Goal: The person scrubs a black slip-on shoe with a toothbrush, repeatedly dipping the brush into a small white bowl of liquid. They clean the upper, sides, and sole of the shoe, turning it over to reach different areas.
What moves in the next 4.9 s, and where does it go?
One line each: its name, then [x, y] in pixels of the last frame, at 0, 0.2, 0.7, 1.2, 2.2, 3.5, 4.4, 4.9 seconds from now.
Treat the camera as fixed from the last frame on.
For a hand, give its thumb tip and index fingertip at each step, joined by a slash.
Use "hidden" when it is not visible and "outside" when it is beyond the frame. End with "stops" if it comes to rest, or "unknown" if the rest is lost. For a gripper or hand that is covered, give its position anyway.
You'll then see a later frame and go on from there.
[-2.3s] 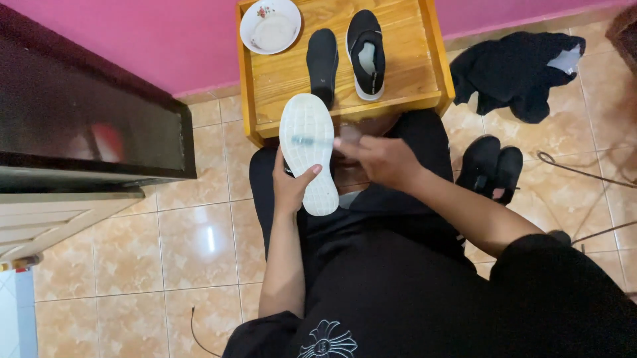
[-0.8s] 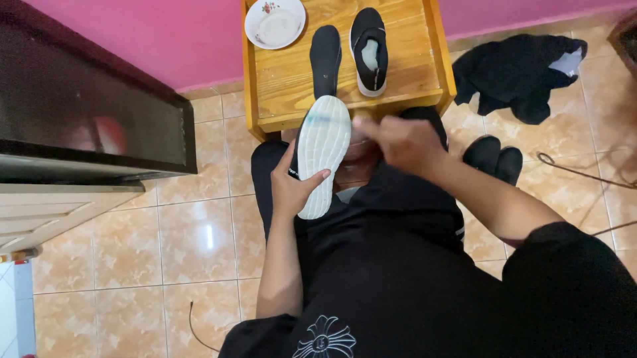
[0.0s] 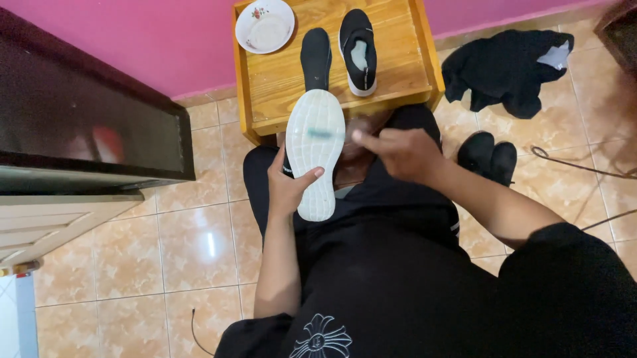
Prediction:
teal toothbrush: [345, 135] [350, 128] [341, 151] [354, 137] [346, 141] [340, 124] [337, 126] [329, 147]
left hand: [327, 170]/[292, 134] [329, 171]/[292, 133] [323, 170]/[287, 134] [322, 167]/[298, 143] [318, 166]/[296, 151] [313, 167]/[282, 134] stops
right hand: [381, 146]/[352, 139] [384, 139]/[360, 134] [380, 154]/[354, 151] [388, 140]/[366, 140] [386, 144]/[354, 142] [378, 134]/[351, 131] [375, 132]/[347, 131] [366, 148]/[339, 148]

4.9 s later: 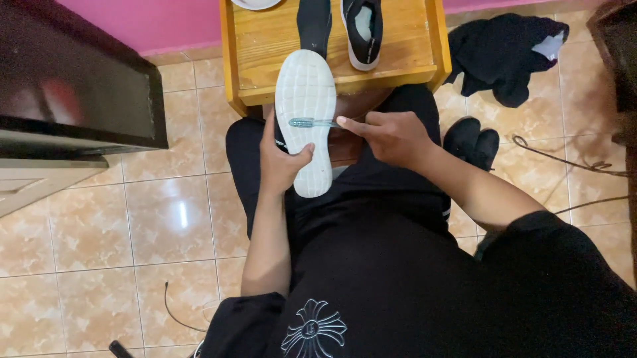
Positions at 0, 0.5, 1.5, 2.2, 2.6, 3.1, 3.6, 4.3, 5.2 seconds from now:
black slip-on shoe with white sole: [306, 121] [318, 131] [312, 127] [304, 127] [299, 125] [295, 121] [302, 115] [303, 125] [300, 124]
teal toothbrush: [326, 123] [348, 107] [331, 142] [338, 128] [331, 136] [321, 129] [299, 133] [325, 127] [321, 136]
left hand: [312, 144]/[276, 101] [319, 149]/[290, 105] [318, 147]/[282, 104] [310, 147]/[272, 105] [304, 144]/[265, 106] [300, 144]/[261, 106] [312, 138]/[270, 98] [308, 148]/[273, 104] [308, 149]/[272, 105]
right hand: [367, 128]/[338, 126] [380, 126]/[358, 112] [369, 142]/[339, 141] [376, 131]/[349, 129] [367, 138]/[341, 135] [357, 135]/[330, 129] [338, 139]/[314, 135] [364, 125]/[340, 129] [359, 136]/[334, 137]

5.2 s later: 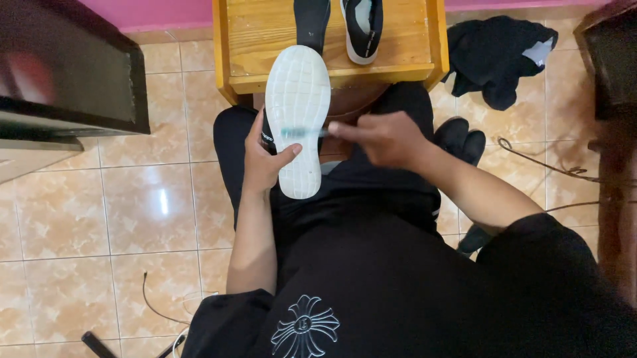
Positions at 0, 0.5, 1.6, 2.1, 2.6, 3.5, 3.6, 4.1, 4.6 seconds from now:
black slip-on shoe with white sole: [298, 119] [303, 120] [301, 120] [304, 121] [312, 120] [310, 120] [314, 121] [321, 120] [308, 121]
teal toothbrush: [318, 132] [354, 115] [351, 126] [321, 148] [311, 147] [326, 133] [301, 155] [316, 128] [345, 122]
left hand: [304, 145]/[269, 98] [307, 146]/[273, 96] [307, 152]/[273, 99] [309, 151]/[276, 100] [313, 148]/[281, 99] [313, 146]/[280, 99] [317, 149]/[283, 101] [328, 150]/[291, 101] [312, 148]/[276, 100]
right hand: [357, 134]/[332, 134] [390, 126]/[368, 117] [385, 142]/[364, 128] [363, 159]/[336, 146] [351, 159]/[326, 145] [354, 157]/[337, 139] [335, 173]/[316, 159] [350, 153]/[332, 134] [378, 144]/[362, 122]

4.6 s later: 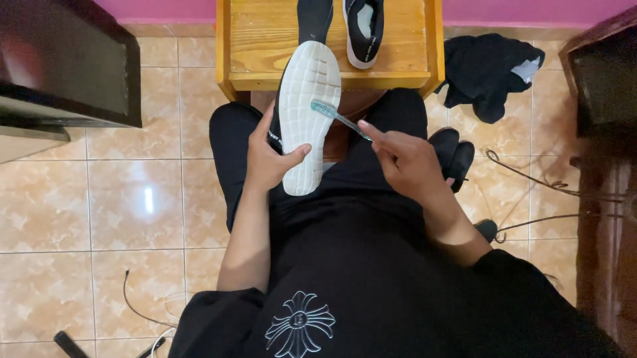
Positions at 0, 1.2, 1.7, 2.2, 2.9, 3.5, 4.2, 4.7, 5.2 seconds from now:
black slip-on shoe with white sole: [308, 117] [304, 122] [301, 121] [295, 123] [301, 122] [269, 99] [278, 110] [272, 110] [275, 120]
teal toothbrush: [344, 120] [332, 132] [357, 105] [352, 120] [411, 45] [301, 128] [312, 7] outside outside
left hand: [310, 144]/[276, 95] [308, 147]/[277, 93] [303, 152]/[274, 93] [292, 152]/[277, 102] [298, 145]/[291, 107] [244, 111]/[240, 87] [263, 116]/[261, 99] [250, 116]/[258, 98] [254, 126]/[261, 123]
right hand: [375, 144]/[361, 121] [367, 139]/[346, 133] [389, 124]/[368, 107] [380, 134]/[361, 121] [416, 83]/[422, 56] [328, 133]/[314, 129] [322, 26]/[314, 7] outside outside

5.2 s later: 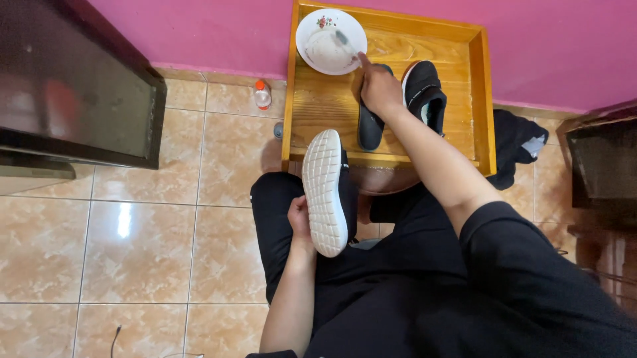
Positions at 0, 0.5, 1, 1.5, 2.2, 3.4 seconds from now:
black slip-on shoe with white sole: [328, 193] [319, 188] [320, 184] [349, 204] [371, 219] [390, 216]
teal toothbrush: [351, 49] [359, 44] [361, 71] [382, 205] [413, 220] [396, 238]
left hand: [306, 196]/[314, 194] [294, 192]/[310, 180] [295, 182]/[309, 168] [324, 194]/[325, 168] [347, 213]/[350, 183] [370, 206]/[370, 177]
right hand: [366, 76]/[360, 51] [375, 77]/[369, 48] [379, 100]/[368, 75] [423, 216]/[395, 209] [457, 230]/[429, 226] [437, 248]/[412, 242]

